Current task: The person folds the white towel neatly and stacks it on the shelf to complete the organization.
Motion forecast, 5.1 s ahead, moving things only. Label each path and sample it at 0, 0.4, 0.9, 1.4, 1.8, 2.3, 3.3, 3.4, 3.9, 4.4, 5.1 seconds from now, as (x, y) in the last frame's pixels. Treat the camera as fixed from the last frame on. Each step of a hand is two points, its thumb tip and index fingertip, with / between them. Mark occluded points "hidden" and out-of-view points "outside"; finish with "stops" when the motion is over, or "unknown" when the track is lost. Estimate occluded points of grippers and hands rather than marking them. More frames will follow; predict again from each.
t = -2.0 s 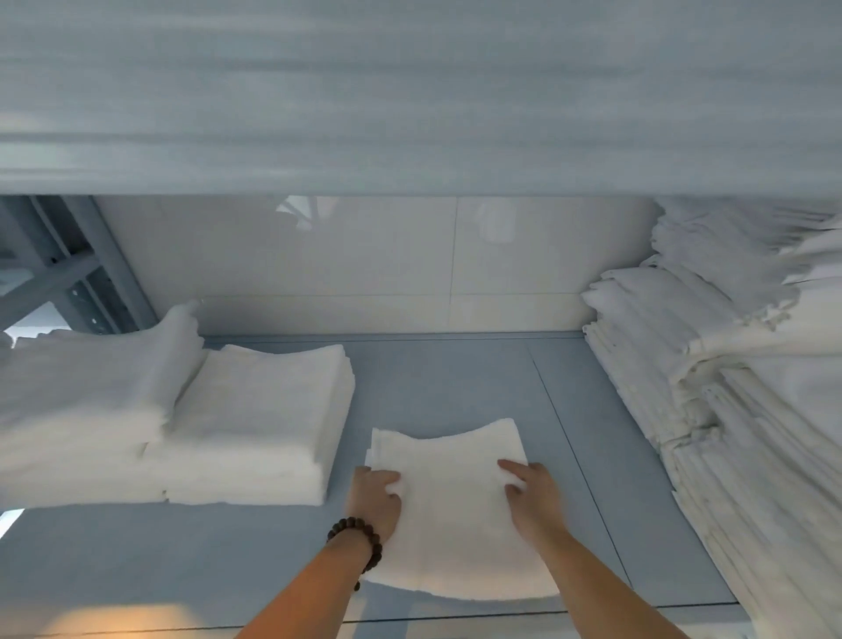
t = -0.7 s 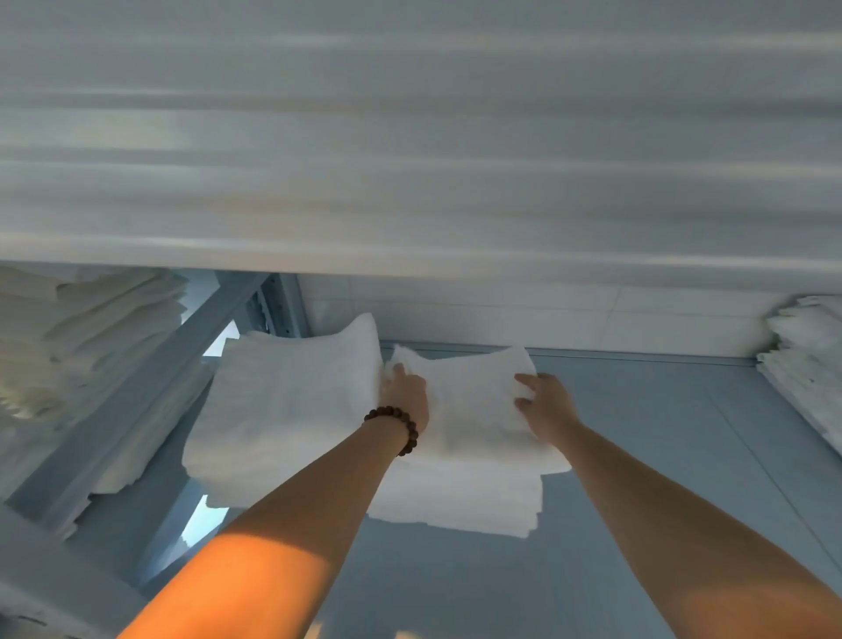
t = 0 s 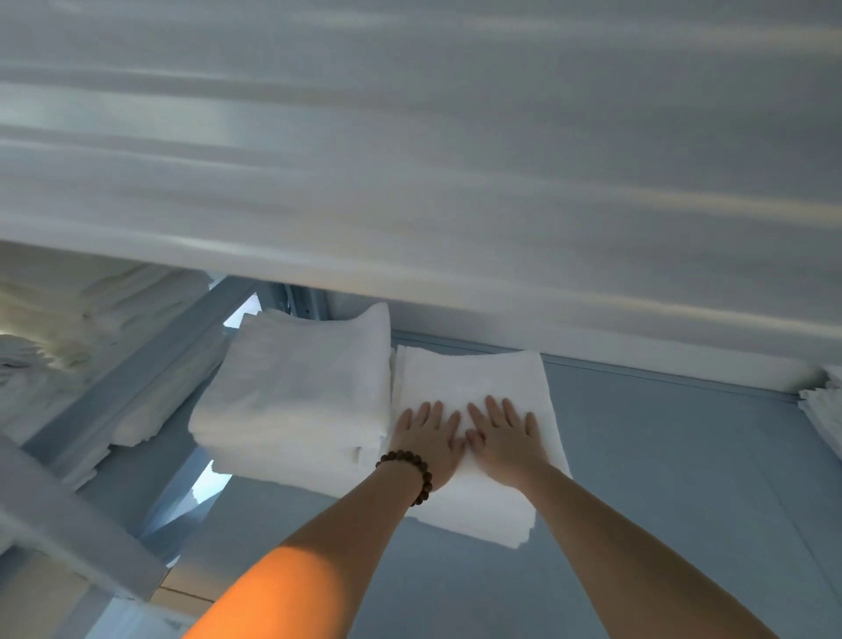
left hand: (459, 432)/(455, 404) (378, 429)/(387, 383) (256, 462)/(213, 406) (228, 425)/(186, 383) (208, 379)/(178, 377) (202, 359)/(188, 358) (269, 395)/(277, 381) (258, 395)/(266, 382) (264, 387)/(265, 363) (469, 456)/(461, 405) (397, 446)/(434, 395)
right hand: (471, 426)/(472, 398) (382, 421)/(400, 370) (380, 375)/(375, 383) (359, 381)/(339, 386) (343, 374)/(362, 364) (308, 414)/(328, 379) (277, 414)/(274, 369) (273, 423)/(282, 372) (307, 420)/(330, 367) (534, 440)/(556, 398) (522, 448)/(527, 431)

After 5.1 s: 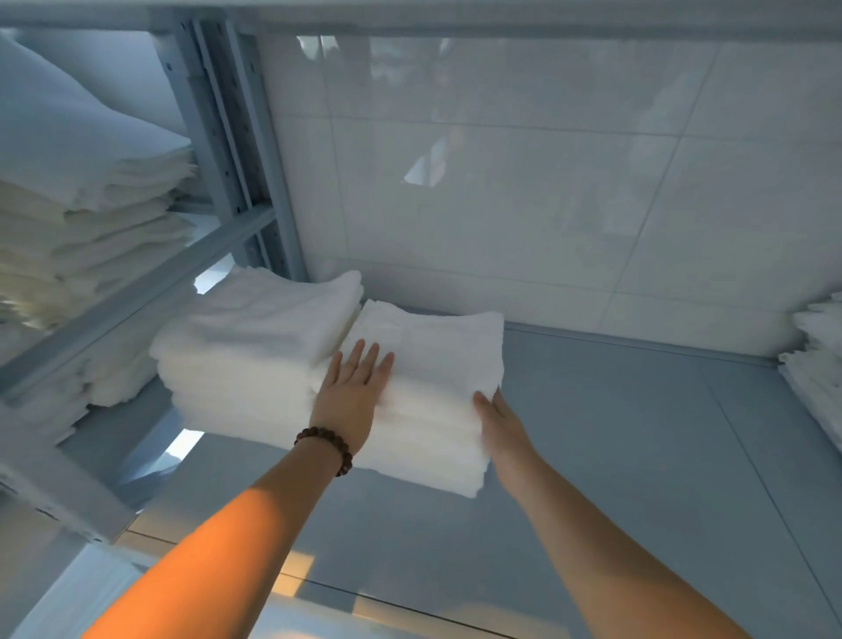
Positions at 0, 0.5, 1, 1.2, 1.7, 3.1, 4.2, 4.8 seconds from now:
left hand: (351, 395)/(388, 347) (386, 418)/(380, 361) (422, 392)/(420, 360) (422, 392)/(418, 361) (429, 397)/(420, 363) (416, 404)/(365, 419) (364, 371)/(346, 345) (380, 369)/(374, 342)
right hand: (475, 397)/(484, 385) (468, 385)/(488, 375) (478, 365)/(481, 372) (479, 369)/(476, 377) (488, 396)/(465, 404) (482, 386)/(454, 385) (477, 347)/(491, 327) (429, 360)/(441, 331)

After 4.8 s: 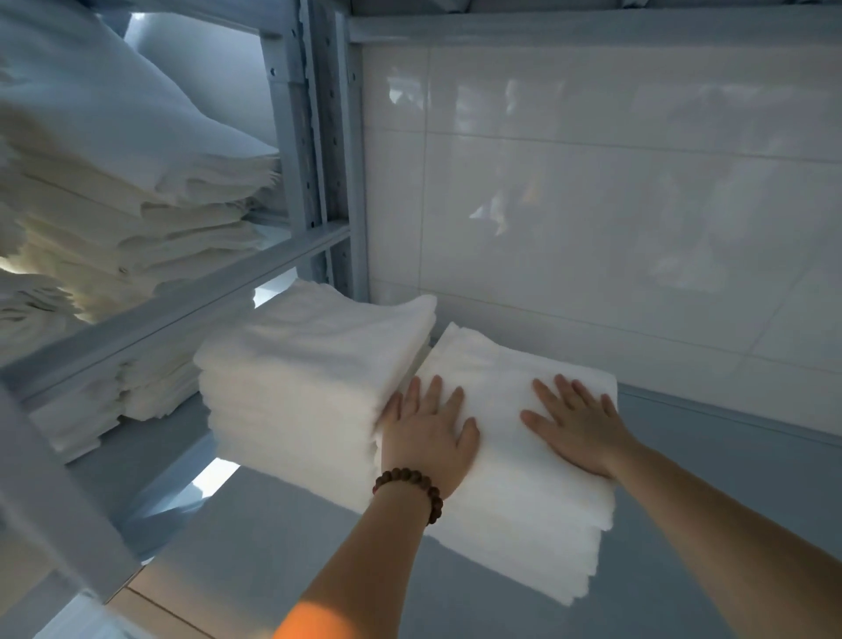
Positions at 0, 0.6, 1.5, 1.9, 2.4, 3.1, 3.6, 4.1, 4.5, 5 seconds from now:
left hand: (468, 418)/(456, 381) (487, 428)/(464, 395) (477, 437)/(460, 409) (319, 374)/(332, 367) (302, 362)/(284, 335) (336, 355)/(317, 320) (290, 346)/(288, 330) (264, 354)/(209, 364) (257, 338)/(208, 334) (250, 346)/(217, 339)
right hand: (525, 413)/(536, 378) (488, 430)/(492, 394) (500, 431)/(500, 399) (435, 398)/(439, 405) (311, 376)/(331, 349) (333, 317)/(333, 303) (316, 353)/(327, 329) (384, 332)/(402, 336) (322, 350)/(340, 323) (331, 355)/(346, 340)

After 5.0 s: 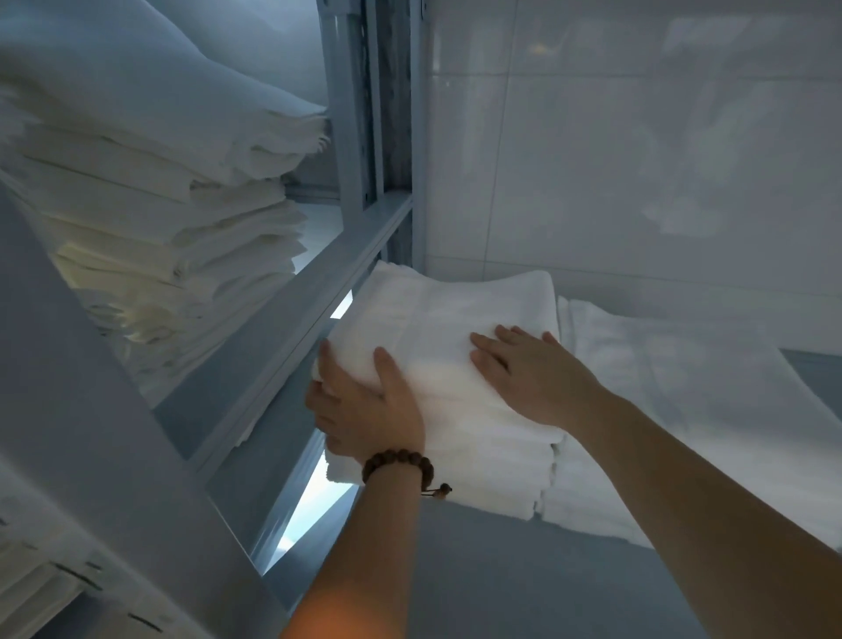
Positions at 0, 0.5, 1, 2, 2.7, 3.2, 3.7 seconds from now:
left hand: (378, 350)/(325, 345) (363, 362)/(310, 369) (457, 366)/(438, 344) (700, 494)/(685, 386) (808, 541)/outside outside (766, 477)/(706, 413)
right hand: (478, 349)/(472, 329) (465, 357)/(464, 332) (505, 371)/(504, 344) (749, 412)/(768, 387) outside/(750, 455) (836, 437)/(792, 416) outside/(802, 458)

